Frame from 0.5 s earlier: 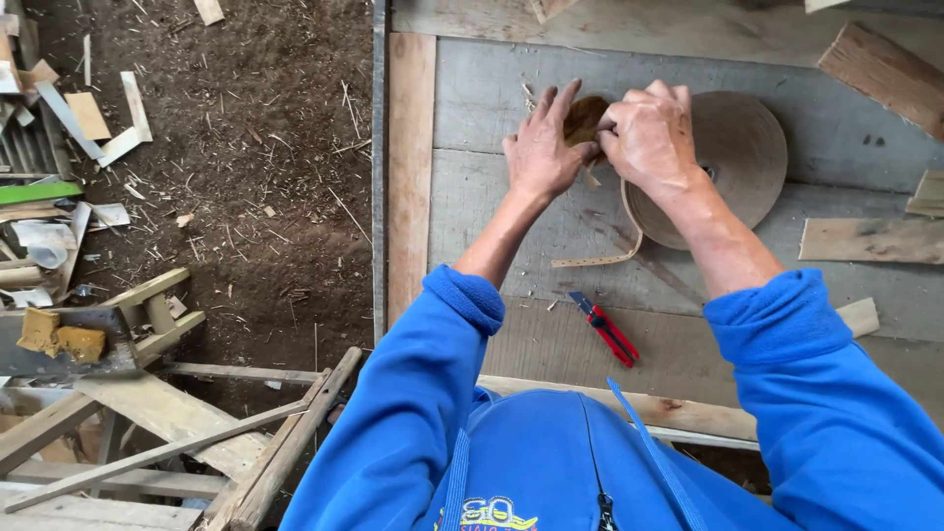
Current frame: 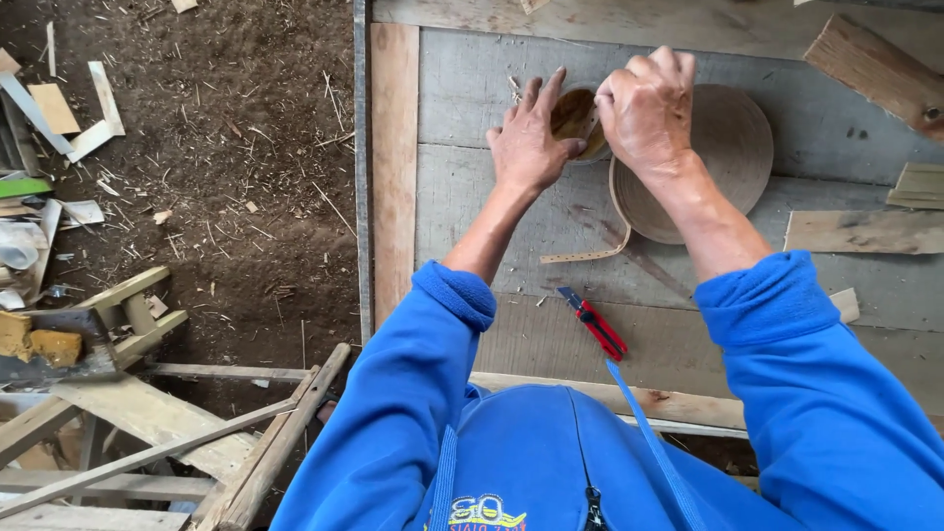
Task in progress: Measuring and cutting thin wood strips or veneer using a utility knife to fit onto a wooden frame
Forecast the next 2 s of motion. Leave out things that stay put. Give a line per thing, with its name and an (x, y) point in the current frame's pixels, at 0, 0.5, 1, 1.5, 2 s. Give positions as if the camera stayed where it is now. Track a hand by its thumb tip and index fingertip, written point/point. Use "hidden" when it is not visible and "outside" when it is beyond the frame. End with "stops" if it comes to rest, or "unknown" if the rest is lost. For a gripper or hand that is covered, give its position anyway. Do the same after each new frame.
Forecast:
short strip of perforated brown veneer tape: (590, 124) (609, 89) (414, 30) (404, 18) (410, 20)
left hand: (582, 144)/(561, 69) (557, 128)/(517, 66) (400, 89)/(382, 51) (426, 68)/(382, 32) (427, 63)/(372, 29)
right hand: (612, 91)/(613, 104) (640, 62)/(640, 68) (424, 12)/(427, 24) (416, 1)/(415, 10) outside/(426, 3)

